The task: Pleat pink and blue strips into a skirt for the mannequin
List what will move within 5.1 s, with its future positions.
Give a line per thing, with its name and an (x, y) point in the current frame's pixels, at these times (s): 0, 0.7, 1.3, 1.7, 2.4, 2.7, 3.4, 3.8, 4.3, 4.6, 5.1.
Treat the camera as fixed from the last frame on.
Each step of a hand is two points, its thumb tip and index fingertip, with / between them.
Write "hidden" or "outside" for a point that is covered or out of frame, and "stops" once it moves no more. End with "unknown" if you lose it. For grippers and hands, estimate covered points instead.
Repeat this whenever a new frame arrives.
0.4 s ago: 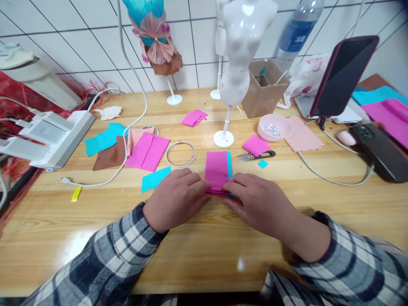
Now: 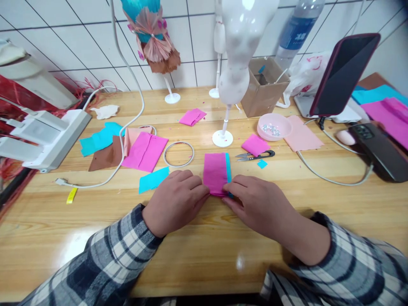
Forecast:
left hand: (208, 194)/(206, 195) (212, 197)/(208, 198) (211, 197)/(206, 201) (209, 201)/(207, 199) (206, 198)/(206, 198) (206, 197)/(206, 199) (203, 192)/(199, 193) (211, 194)/(205, 191) (210, 192)/(202, 193) (210, 193)/(201, 188) (210, 192)/(200, 185)
right hand: (225, 196)/(226, 194) (229, 195)/(228, 199) (219, 201)/(224, 201) (224, 196)/(221, 199) (223, 196)/(221, 197) (221, 194)/(220, 195) (224, 193)/(229, 189) (223, 193)/(228, 189) (222, 194)/(229, 189) (224, 194)/(233, 186) (229, 194)/(241, 186)

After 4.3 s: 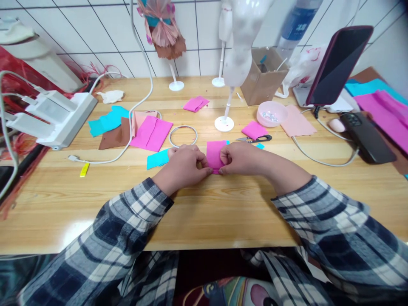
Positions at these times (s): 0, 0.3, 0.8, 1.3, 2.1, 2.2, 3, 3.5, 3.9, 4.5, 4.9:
layered pink and blue paper strips: (215, 157) (217, 157) (218, 158) (220, 157) (215, 155) (214, 154) (218, 154) (216, 153) (217, 152) (226, 183) (226, 182)
left hand: (211, 169)/(203, 171) (211, 171)/(202, 167) (210, 170)/(201, 165) (210, 170)/(202, 165) (211, 168)/(203, 162) (211, 166)/(203, 160) (210, 161)/(210, 162) (209, 155)/(207, 157) (213, 158)/(210, 145) (221, 169)/(218, 157) (216, 163)/(215, 166)
right hand: (221, 172)/(228, 167) (223, 172)/(232, 163) (228, 172)/(238, 164) (234, 166)/(235, 161) (221, 174)/(220, 170) (220, 171)/(220, 171) (220, 167)/(220, 159) (228, 157)/(224, 157) (230, 154)/(226, 156) (231, 163)/(229, 164) (231, 161)/(229, 163)

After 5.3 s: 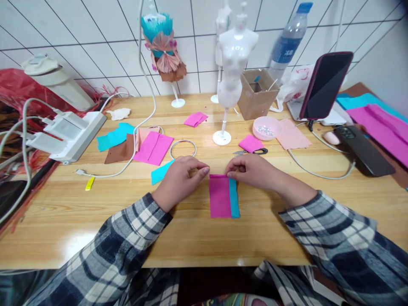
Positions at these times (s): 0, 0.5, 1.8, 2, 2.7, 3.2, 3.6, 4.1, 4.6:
layered pink and blue paper strips: (224, 196) (221, 197) (220, 197) (221, 197) (220, 197) (220, 198) (224, 203) (213, 187) (204, 194)
left hand: (210, 169)/(210, 171) (209, 177)/(210, 178) (208, 186)/(206, 187) (209, 184)/(206, 186) (209, 180)/(206, 185) (211, 180)/(205, 184) (212, 177)/(211, 175) (217, 170)/(216, 170) (216, 170)/(212, 169)
right hand: (229, 175)/(226, 178) (227, 176)/(224, 177) (241, 168)/(231, 170) (231, 170)/(223, 169) (245, 156)/(242, 158) (230, 173)/(227, 169) (228, 177)/(227, 177) (227, 165)/(231, 166) (221, 175)/(222, 173)

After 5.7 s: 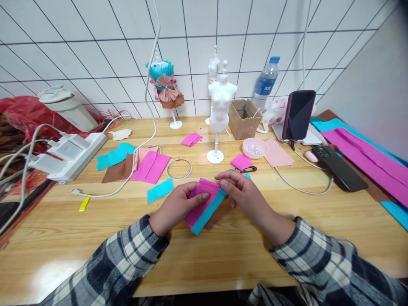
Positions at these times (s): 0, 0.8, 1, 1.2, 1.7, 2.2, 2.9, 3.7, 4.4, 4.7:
layered pink and blue paper strips: (205, 206) (207, 208) (204, 209) (191, 203) (191, 198) (190, 200) (190, 199) (193, 204) (195, 205) (196, 206)
black-handled thread snips: (243, 170) (243, 170) (243, 170) (242, 171) (240, 174) (257, 169) (259, 159) (215, 195) (213, 198) (213, 198)
small folded pink paper: (241, 162) (241, 162) (241, 162) (241, 162) (238, 167) (230, 159) (232, 172) stops
pink dish of beads: (254, 149) (254, 149) (254, 149) (254, 149) (254, 149) (256, 151) (247, 152) stops
left hand: (213, 195)/(213, 194) (218, 207)/(214, 203) (213, 200)/(211, 201) (201, 188)/(202, 187) (195, 181)/(198, 188) (198, 185)/(199, 187) (198, 186)/(199, 186) (202, 192)/(205, 193) (207, 194)/(207, 191) (208, 196)/(205, 192)
right hand: (219, 183)/(215, 181) (213, 191)/(212, 183) (232, 176)/(230, 164) (256, 171)/(250, 165) (246, 177)/(240, 164) (264, 171)/(259, 150) (268, 160)/(263, 146) (218, 195)/(217, 210) (218, 197)/(220, 212) (217, 198)/(222, 213)

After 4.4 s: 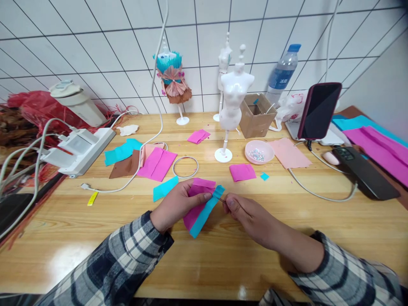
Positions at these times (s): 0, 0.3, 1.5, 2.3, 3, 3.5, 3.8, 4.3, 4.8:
layered pink and blue paper strips: (202, 207) (203, 207) (204, 206) (205, 209) (208, 212) (207, 213) (209, 216) (209, 210) (210, 211)
left hand: (216, 196)/(214, 191) (216, 198)/(213, 192) (216, 196)/(214, 190) (218, 202)/(215, 195) (219, 208)/(220, 197) (218, 208)/(221, 197) (220, 209)/(223, 197) (216, 192)/(216, 198) (214, 190)/(217, 189)
right hand: (228, 199)/(228, 215) (226, 200)/(230, 216) (224, 202)/(229, 216) (224, 203)/(226, 215) (223, 202)/(228, 216) (221, 204)/(223, 215) (220, 203)/(221, 212) (222, 197)/(226, 213) (221, 196)/(222, 207)

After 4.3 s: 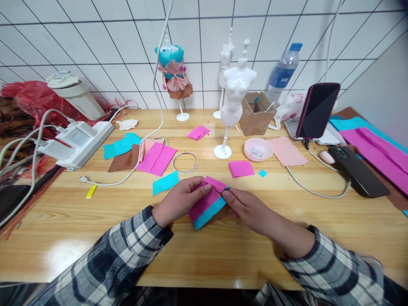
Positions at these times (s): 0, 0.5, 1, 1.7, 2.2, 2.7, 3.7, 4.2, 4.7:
layered pink and blue paper strips: (208, 204) (209, 205) (211, 208) (210, 212) (208, 213) (207, 217) (208, 219) (205, 206) (199, 199)
black-handled thread snips: (222, 193) (221, 191) (221, 191) (223, 193) (225, 194) (227, 196) (233, 197) (236, 198) (225, 179)
pleated pink and blue paper offcut: hidden hidden hidden hidden hidden hidden (225, 194) (227, 174) (246, 140)
left hand: (215, 186)/(215, 192) (213, 184)/(216, 184) (216, 191)/(219, 177) (213, 193)/(216, 174) (212, 199)/(213, 169) (212, 200)/(213, 168) (214, 203)/(213, 168) (209, 188)/(206, 163) (201, 182)/(201, 168)
right hand: (221, 191)/(224, 207) (220, 190)/(220, 201) (218, 192)/(214, 196) (221, 192)/(226, 204) (216, 196)/(207, 197) (217, 199)/(218, 206) (216, 197)/(216, 205) (229, 206)/(231, 196) (228, 180)/(226, 182)

